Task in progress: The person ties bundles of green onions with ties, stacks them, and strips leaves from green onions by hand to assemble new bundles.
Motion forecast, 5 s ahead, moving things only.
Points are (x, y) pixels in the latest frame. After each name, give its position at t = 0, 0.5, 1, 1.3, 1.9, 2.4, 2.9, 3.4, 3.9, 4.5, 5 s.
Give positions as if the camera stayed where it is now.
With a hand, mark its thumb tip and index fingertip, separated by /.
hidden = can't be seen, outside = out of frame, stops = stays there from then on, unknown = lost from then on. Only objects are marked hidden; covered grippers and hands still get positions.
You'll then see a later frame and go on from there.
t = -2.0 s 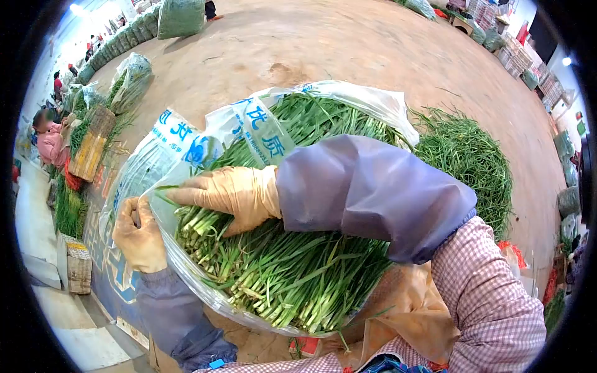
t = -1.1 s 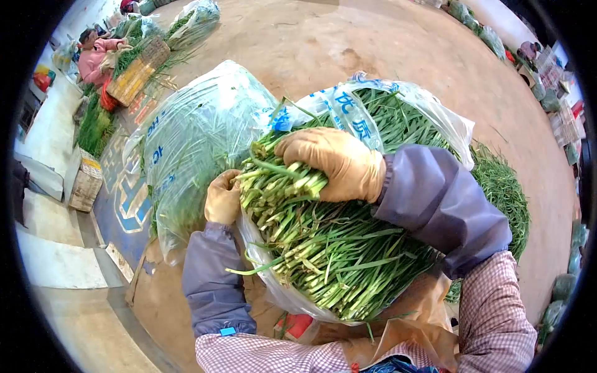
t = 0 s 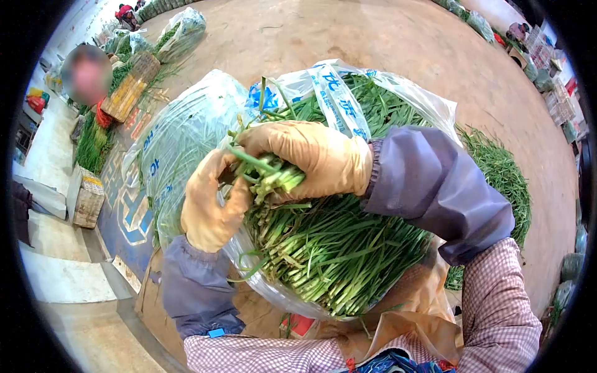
bunch of green onions: (275, 173) (277, 163) (334, 106) (339, 113) (350, 128) (390, 127) (498, 147) (552, 234) (496, 308) (487, 279) (423, 279)
left hand: (250, 175)/(239, 155) (288, 185)/(235, 148) (272, 200)/(268, 196) (298, 193)/(266, 131) (299, 142)/(301, 98) (305, 145)/(294, 137) (302, 148)/(292, 138) (559, 183)/(557, 138) (510, 312)/(493, 299) (498, 292)/(483, 280) (446, 266)/(435, 273)
right hand: (273, 199)/(233, 146) (277, 182)/(242, 127) (351, 71)/(349, 46) (329, 98)/(333, 58) (329, 127)/(331, 95) (425, 90)/(423, 66) (549, 145)/(545, 142) unknown

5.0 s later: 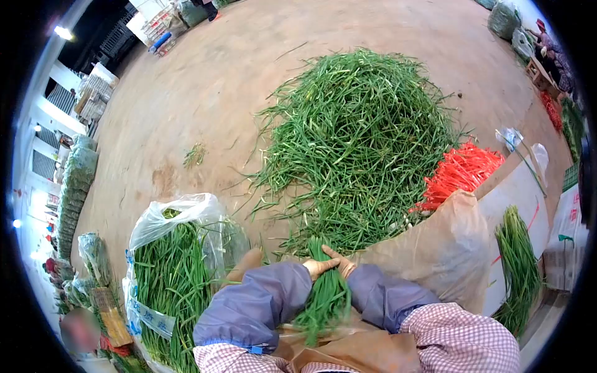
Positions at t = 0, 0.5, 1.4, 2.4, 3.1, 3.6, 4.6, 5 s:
bunch of green onions: (325, 289) (285, 265) (264, 331) (276, 326) (280, 332) (288, 330) (287, 332) (277, 342)
left hand: (335, 259)/(339, 268) (317, 314)/(309, 288) outside/(282, 372) outside/(284, 364) outside/(284, 365) outside/(285, 363) outside/(290, 365) outside/(289, 367)
right hand: (324, 245)/(313, 255) (285, 275)/(278, 255) (288, 310)/(293, 312) (280, 287)/(280, 283) (286, 314)/(277, 303) (307, 259)/(298, 248) (289, 296)/(279, 288) (298, 257)/(301, 258)

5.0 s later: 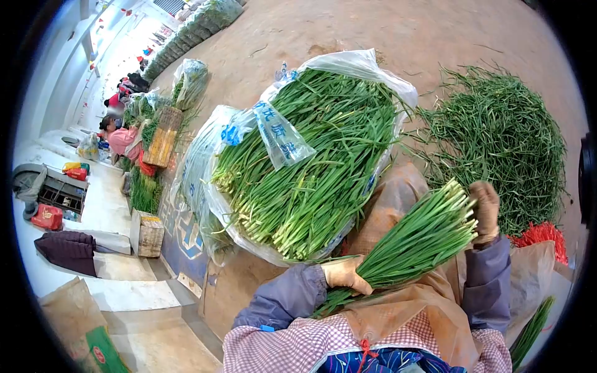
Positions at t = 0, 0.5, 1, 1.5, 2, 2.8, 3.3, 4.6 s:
bunch of green onions: (410, 242) (419, 237) (404, 219) (430, 174) (449, 186) (453, 194) (459, 192) (413, 220)
single green onion stalk: hidden hidden (478, 177) (485, 236) (467, 227) (473, 232) hidden hidden
left hand: (374, 294)/(388, 278) (377, 296)/(390, 282) (370, 285)/(390, 268) (436, 252)/(445, 216) (452, 241)/(455, 237) (459, 246)/(453, 226) (438, 249)/(440, 231) (379, 277)/(400, 265)
right hand: (480, 182)/(477, 186) (492, 189)/(491, 190) (512, 194)/(512, 192) (488, 222)/(490, 213) (501, 230)/(511, 215) (481, 246)/(486, 227) unknown

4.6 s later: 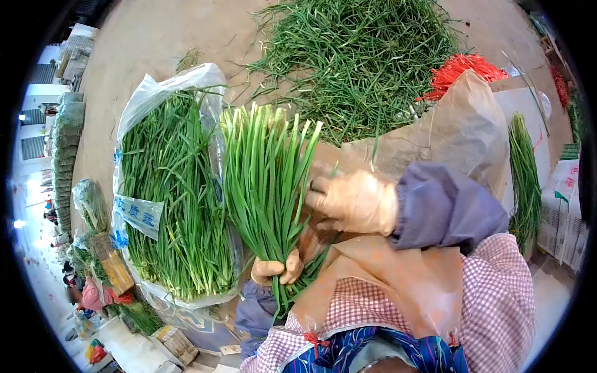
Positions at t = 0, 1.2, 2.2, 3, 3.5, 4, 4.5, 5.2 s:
bunch of green onions: (266, 191) (269, 188) (269, 182) (277, 190) (276, 196) (291, 194) (287, 191) (301, 192)
left hand: (277, 267)/(293, 237) (276, 265)/(294, 239) (272, 264)/(295, 236) (299, 267)/(307, 245) (300, 271)/(307, 252) (303, 274)/(306, 253) (294, 267)/(293, 247) (298, 262)/(289, 236)
right hand: (324, 215)/(309, 188) (302, 138)/(301, 128) (334, 73)/(336, 73) (289, 141)/(286, 135) (317, 106)/(314, 102) (302, 112)/(287, 123) (378, 16)/(366, 19) (296, 125)/(299, 102)

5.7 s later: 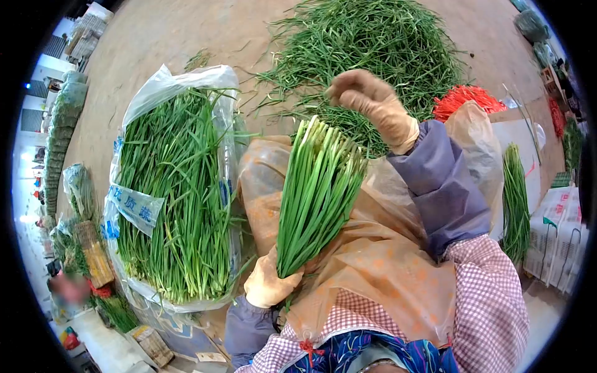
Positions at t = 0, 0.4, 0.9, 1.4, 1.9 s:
right hand: (337, 101)/(332, 93) (324, 116)/(326, 111) (377, 90)/(375, 74) (336, 139)/(336, 132) (342, 145)/(339, 138)

